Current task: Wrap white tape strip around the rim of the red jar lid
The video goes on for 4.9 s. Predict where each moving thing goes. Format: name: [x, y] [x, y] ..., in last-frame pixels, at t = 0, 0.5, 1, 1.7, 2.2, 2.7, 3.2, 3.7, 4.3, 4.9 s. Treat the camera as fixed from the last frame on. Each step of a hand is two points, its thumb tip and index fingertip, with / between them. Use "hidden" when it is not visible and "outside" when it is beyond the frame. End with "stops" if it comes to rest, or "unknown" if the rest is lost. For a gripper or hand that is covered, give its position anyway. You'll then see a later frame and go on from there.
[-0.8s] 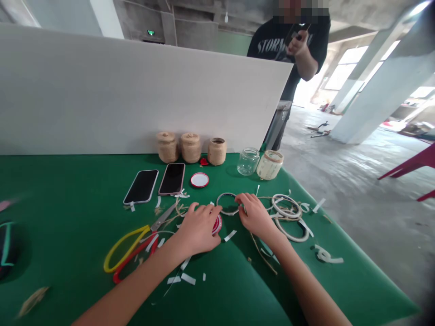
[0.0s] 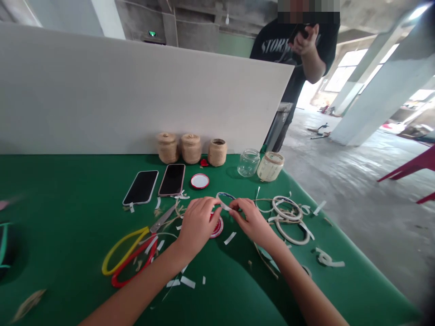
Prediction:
red printed jar lid: [215, 225] [215, 225] [215, 225] [214, 226] [209, 213] [198, 198] [189, 196] [195, 217] [196, 220] [198, 225]
thin white tape roll with blue-printed core: [227, 201] [229, 200] [228, 203] [242, 199] [241, 199] [229, 204] [227, 205] [223, 215] [224, 218] [225, 218]
left hand: [219, 208]/[220, 207] [218, 208]/[218, 213] [216, 210]/[215, 214] [214, 240]/[220, 210] [205, 217]/[207, 192] [184, 193]/[195, 179] [175, 193]/[193, 183] [192, 220]/[205, 213] [195, 224]/[207, 216] [195, 228]/[208, 221]
right hand: [232, 211]/[231, 214] [230, 212]/[231, 216] [230, 212]/[234, 217] [232, 213]/[236, 216] [235, 212]/[239, 221] [217, 214]/[220, 196] [216, 218]/[215, 203] [220, 229]/[219, 242] [219, 238]/[231, 251] [222, 226]/[225, 229]

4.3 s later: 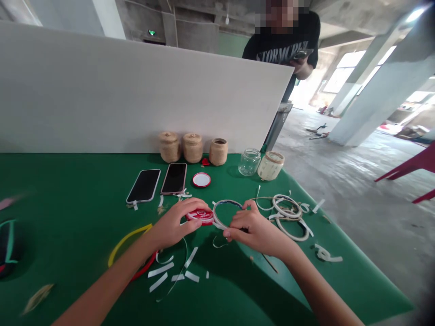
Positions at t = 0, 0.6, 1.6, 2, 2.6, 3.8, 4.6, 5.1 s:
thin white tape roll with blue-printed core: [228, 215] [228, 215] [226, 226] [224, 226] [224, 225] [221, 229] stops
right hand: [223, 233]/[234, 246] [225, 222]/[229, 225] [219, 225]/[219, 229] [218, 223]/[218, 228] [218, 221]/[220, 225] stops

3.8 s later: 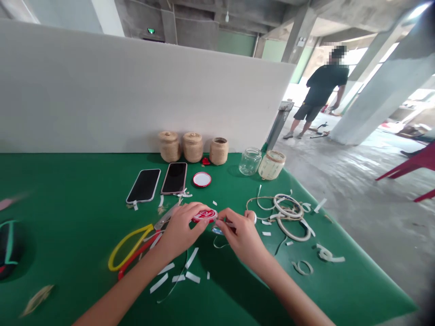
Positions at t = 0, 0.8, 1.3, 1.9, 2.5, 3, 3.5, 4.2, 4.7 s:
thin white tape roll with blue-printed core: [222, 229] [219, 233] [219, 230] [219, 233] [227, 217] [225, 212] [226, 210] [227, 213] [225, 216]
left hand: [206, 217]/[211, 212] [206, 218]/[212, 211] [207, 218]/[212, 212] [211, 223]/[212, 214] [200, 217]/[208, 212] [198, 218]/[207, 211] [199, 217]/[210, 214] [200, 221]/[210, 216] [200, 223]/[210, 217]
right hand: [219, 220]/[219, 225] [216, 221]/[218, 226] [217, 219]/[220, 224] [217, 221]/[220, 219] [230, 218]/[228, 220] [232, 220]/[228, 222] [232, 222]/[228, 223] [231, 222]/[229, 225] [226, 218]/[229, 222]

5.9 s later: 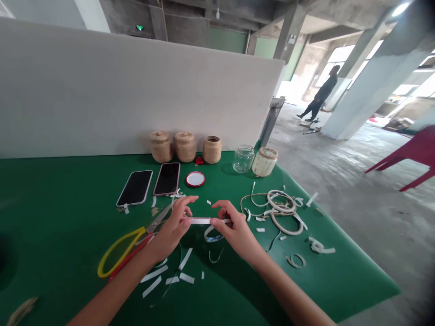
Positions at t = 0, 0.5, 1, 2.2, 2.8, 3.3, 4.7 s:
red printed jar lid: [200, 220] [198, 215] [196, 218] [197, 222] [196, 218] [193, 214] [200, 215]
thin white tape roll with blue-printed core: [214, 233] [215, 230] [214, 234] [208, 250] [208, 246] [219, 249] hidden
left hand: [191, 216]/[196, 199] [187, 211]/[191, 213] [192, 211]/[191, 203] [190, 211]/[203, 210] [190, 203]/[198, 202] [186, 199]/[193, 197] [188, 203]/[193, 199]
right hand: [212, 220]/[212, 210] [217, 221]/[214, 209] [217, 219]/[212, 211] [216, 224]/[219, 237] [214, 228]/[219, 244] [215, 233]/[218, 261] [214, 221]/[213, 249]

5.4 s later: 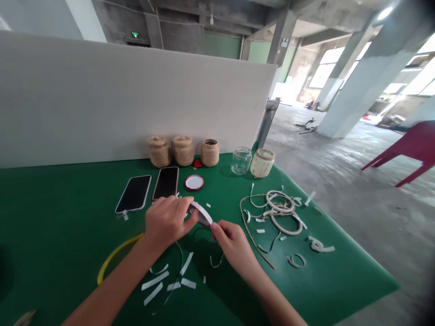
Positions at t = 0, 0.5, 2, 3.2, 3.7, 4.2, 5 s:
red printed jar lid: [200, 215] [199, 217] [194, 226] [196, 222] [196, 220] [200, 219] [203, 217]
thin white tape roll with blue-printed core: hidden [212, 238] [213, 247] [207, 239] [206, 240] [208, 237] [215, 221]
right hand: [212, 222]/[214, 242] [213, 225]/[209, 244] [215, 236]/[212, 264] [208, 229]/[206, 261] [209, 230]/[209, 264] [211, 227]/[207, 257] [213, 223]/[213, 245]

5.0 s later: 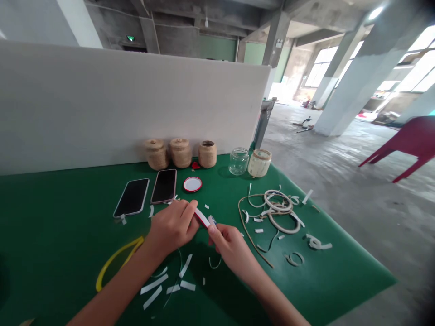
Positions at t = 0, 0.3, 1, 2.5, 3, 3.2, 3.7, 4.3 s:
red printed jar lid: [201, 218] [203, 219] [207, 220] [199, 217] [198, 217] [193, 216] [192, 216] [197, 218]
thin white tape roll with blue-printed core: [213, 222] hidden hidden [210, 234] [209, 236] [214, 235] [215, 231] [210, 238]
left hand: [192, 211]/[196, 204] [196, 210]/[198, 202] [201, 218]/[209, 214] [184, 207]/[196, 202] [184, 208]/[194, 202] [182, 209]/[191, 201] [180, 209]/[189, 203] [185, 209]/[191, 204]
right hand: [211, 224]/[211, 246] [213, 221]/[213, 244] [212, 220]/[211, 243] [215, 224]/[215, 250] [216, 223]/[215, 250] [217, 224]/[224, 249] [217, 223]/[228, 245] [212, 220]/[219, 243]

